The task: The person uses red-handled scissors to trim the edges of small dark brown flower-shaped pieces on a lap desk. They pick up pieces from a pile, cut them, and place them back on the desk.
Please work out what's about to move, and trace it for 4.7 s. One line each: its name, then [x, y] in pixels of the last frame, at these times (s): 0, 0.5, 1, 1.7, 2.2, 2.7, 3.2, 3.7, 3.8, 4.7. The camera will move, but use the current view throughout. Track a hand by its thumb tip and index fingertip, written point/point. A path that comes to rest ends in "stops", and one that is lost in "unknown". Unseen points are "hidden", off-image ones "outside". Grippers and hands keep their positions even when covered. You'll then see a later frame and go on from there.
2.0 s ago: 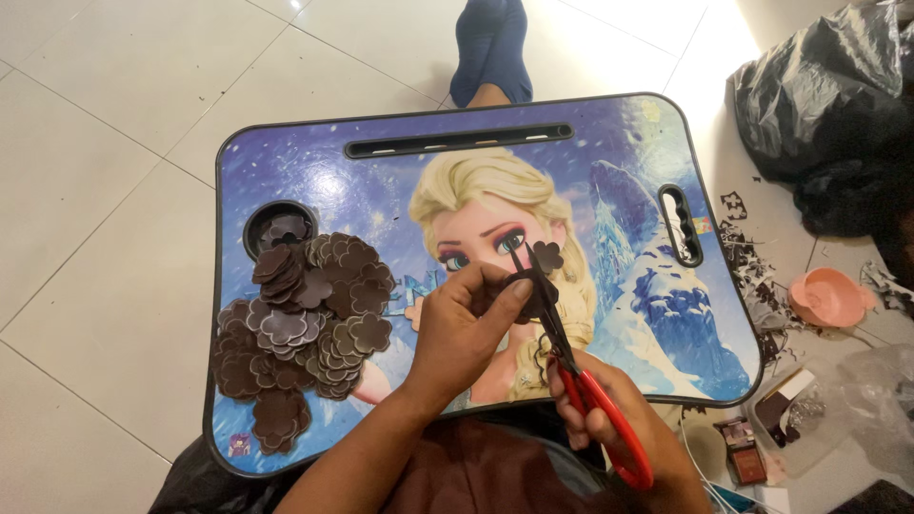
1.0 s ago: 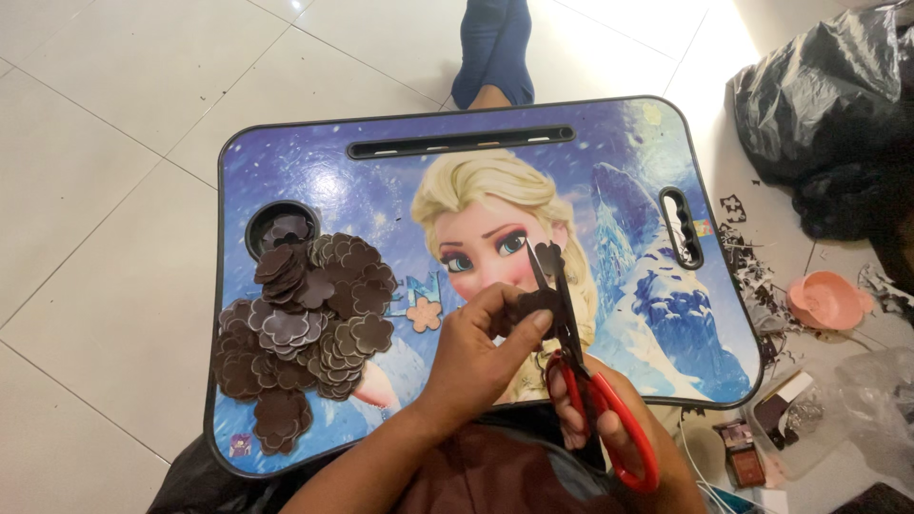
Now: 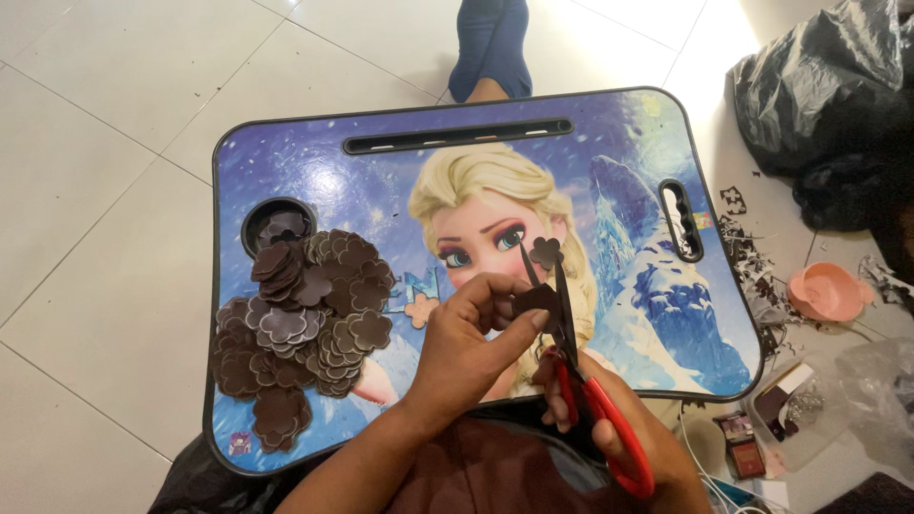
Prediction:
dark brown flower-shaped piece: [537, 306] [539, 306] [538, 308] [555, 320] [556, 327] [551, 329] [550, 328] [554, 334] [552, 334] [535, 334]
left hand: [538, 319]/[532, 299] [543, 319]/[539, 301] [540, 320]/[534, 299] [546, 328]/[545, 323] [559, 344]/[556, 342] [552, 342]/[550, 339] [549, 324]/[549, 327] [553, 330]/[551, 334] [549, 332]/[547, 336] [535, 328]/[532, 331]
right hand: [608, 423]/[537, 369] [610, 421]/[541, 374] [609, 422]/[550, 390] [620, 416]/[542, 360] [612, 421]/[542, 377] [604, 422]/[547, 382] [606, 419]/[547, 384] [613, 427]/[543, 381] [613, 428]/[545, 383] [603, 424]/[549, 398]

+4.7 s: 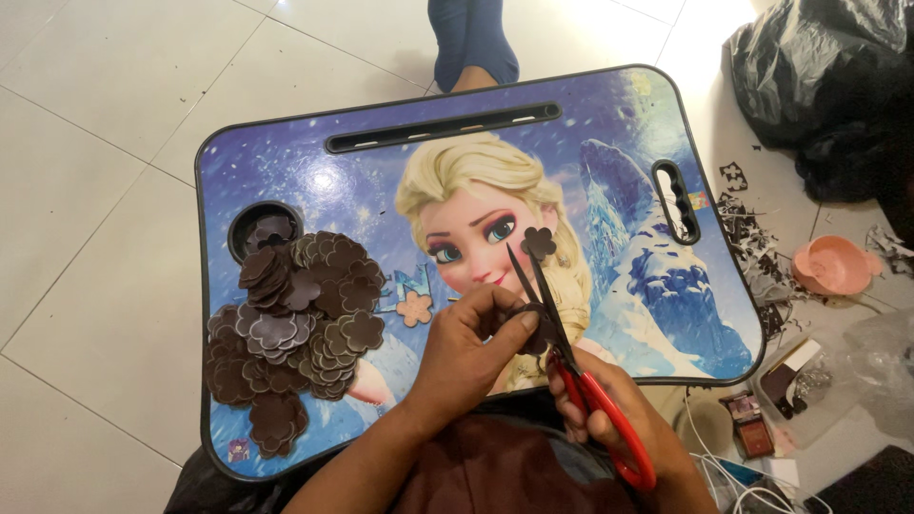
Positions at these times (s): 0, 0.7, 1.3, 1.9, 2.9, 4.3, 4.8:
dark brown flower-shaped piece: [531, 326] [519, 321] [508, 306] [515, 313] [506, 310] [513, 304] [515, 305]
left hand: [531, 319]/[528, 322] [521, 315]/[520, 318] [515, 304]/[515, 297] [525, 313]/[525, 314] [516, 306]/[517, 312] [526, 314]/[529, 314] [528, 317]/[529, 316]

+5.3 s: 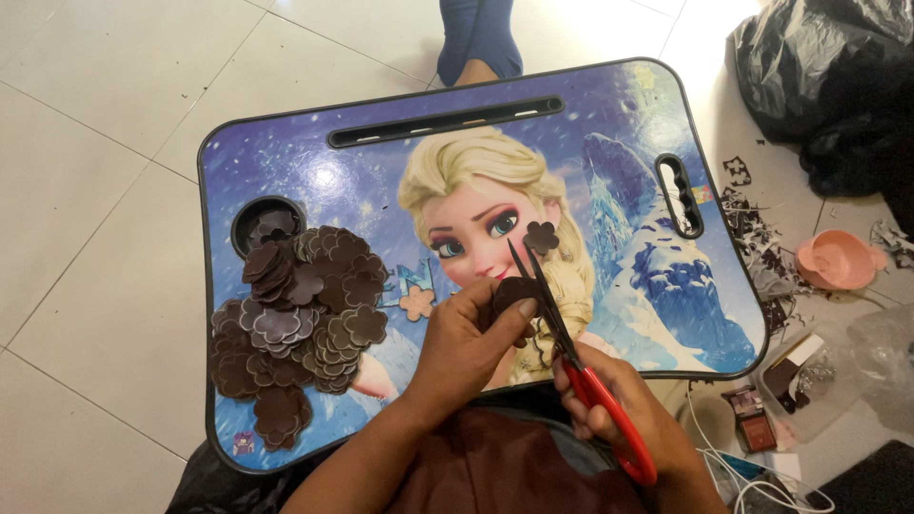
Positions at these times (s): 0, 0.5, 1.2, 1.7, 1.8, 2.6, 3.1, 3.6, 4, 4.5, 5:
dark brown flower-shaped piece: [517, 296] [511, 296] [514, 290] [514, 289] [514, 289] [524, 297] [535, 305] [542, 313] [538, 313] [531, 310] [539, 322]
left hand: [527, 307]/[530, 309] [519, 304]/[522, 306] [511, 297]/[511, 304] [508, 293]/[507, 303] [506, 295]/[508, 303] [513, 297]/[509, 288] [534, 313]/[532, 303] [551, 330]/[540, 331] [549, 330]/[538, 335] [540, 315]/[538, 310] [544, 323]/[542, 324]
right hand: [598, 407]/[559, 389] [592, 415]/[559, 394] [590, 417]/[563, 400] [589, 419]/[566, 403] [589, 420]/[565, 403] [603, 422]/[545, 391] [617, 413]/[547, 380] [611, 408]/[544, 373] [602, 404]/[554, 383] [593, 402]/[556, 385] [609, 421]/[550, 375]

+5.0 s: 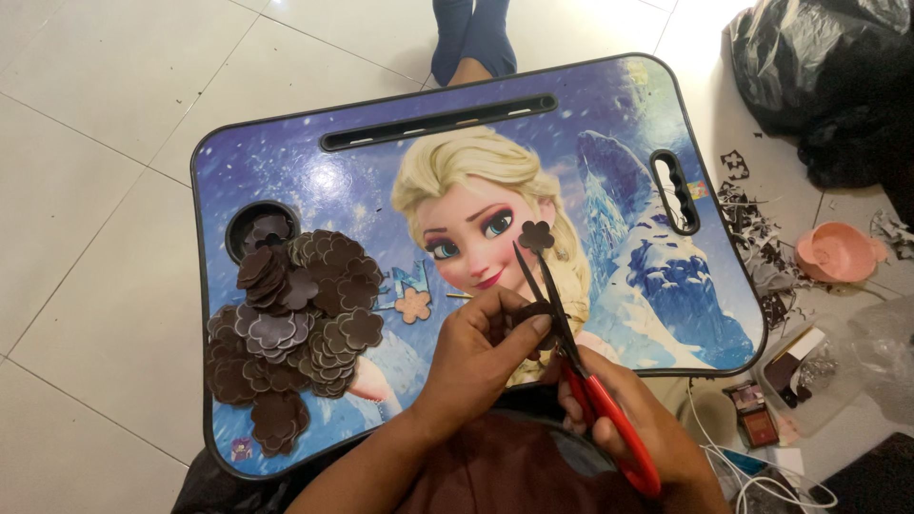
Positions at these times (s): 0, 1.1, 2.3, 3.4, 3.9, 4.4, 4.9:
dark brown flower-shaped piece: [536, 321] [530, 316] [510, 304] [521, 312] [520, 309] [515, 306] [513, 302]
left hand: [540, 322]/[540, 323] [538, 318]/[536, 319] [521, 304]/[526, 305] [536, 313]/[538, 315] [533, 310]/[535, 311] [527, 309]/[527, 311] [515, 299]/[517, 302]
right hand: [606, 420]/[548, 374] [599, 405]/[560, 386] [589, 411]/[563, 395] [601, 419]/[556, 388] [606, 418]/[562, 392] [599, 422]/[564, 396] [590, 425]/[563, 400]

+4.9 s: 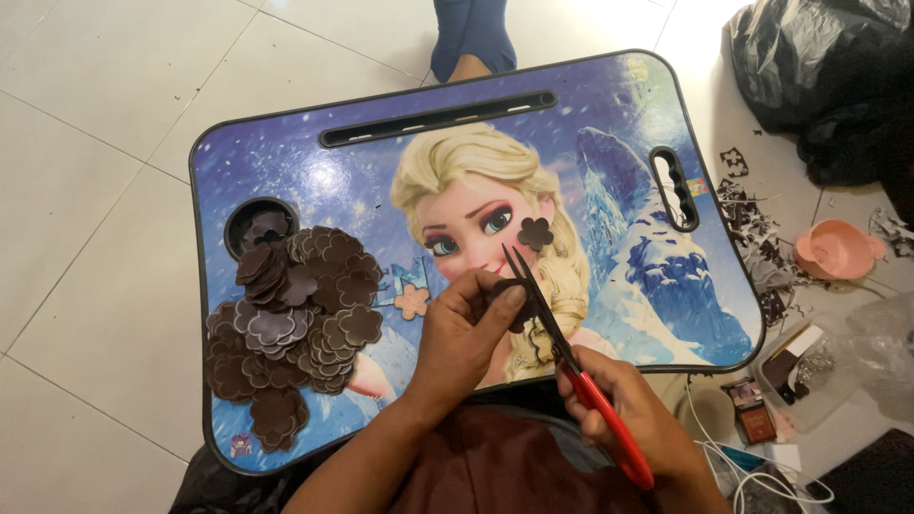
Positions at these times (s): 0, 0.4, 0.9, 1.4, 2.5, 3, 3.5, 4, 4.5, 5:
dark brown flower-shaped piece: [513, 298] [527, 289] [533, 294] [529, 294] [533, 287] [538, 292] [542, 308] stops
left hand: [515, 295]/[516, 299] [534, 299]/[544, 297] [538, 307]/[544, 305] [536, 307]/[536, 312] [520, 291]/[523, 302] [526, 301]/[525, 303] [548, 327]/[549, 322] [542, 312]/[540, 323] [544, 314]/[538, 320] [542, 308]/[545, 311]
right hand: [589, 421]/[562, 397] [598, 405]/[562, 383] [608, 405]/[557, 379] [608, 405]/[567, 386] [595, 419]/[570, 397] [606, 413]/[562, 387] [626, 412]/[562, 386] [625, 415]/[566, 387] [614, 414]/[572, 388] [604, 409]/[566, 385]

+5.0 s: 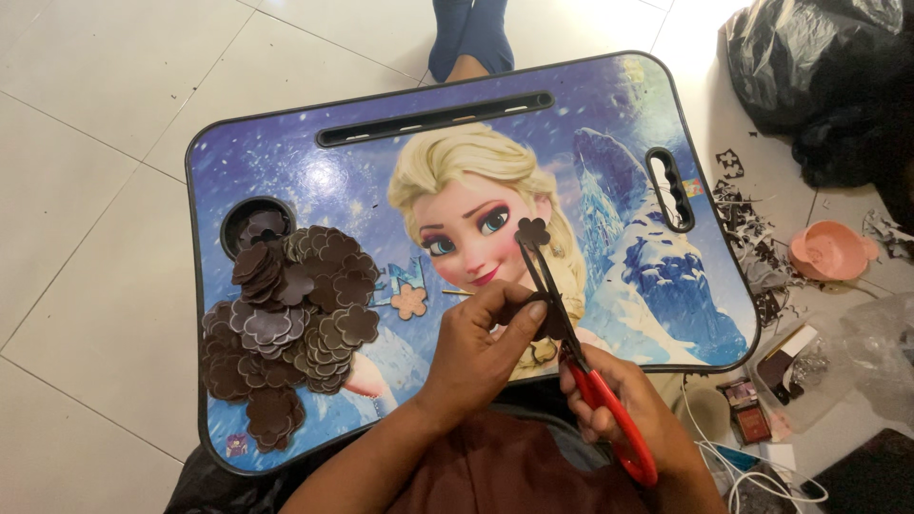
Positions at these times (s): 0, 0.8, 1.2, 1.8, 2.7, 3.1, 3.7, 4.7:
dark brown flower-shaped piece: [538, 313] [546, 331] [543, 328] [534, 323] [527, 306] [525, 314] [525, 317] [516, 308]
right hand: [600, 408]/[562, 385] [616, 419]/[557, 385] [613, 416]/[563, 391] [601, 416]/[565, 398] [600, 408]/[566, 393] [602, 418]/[554, 387] stops

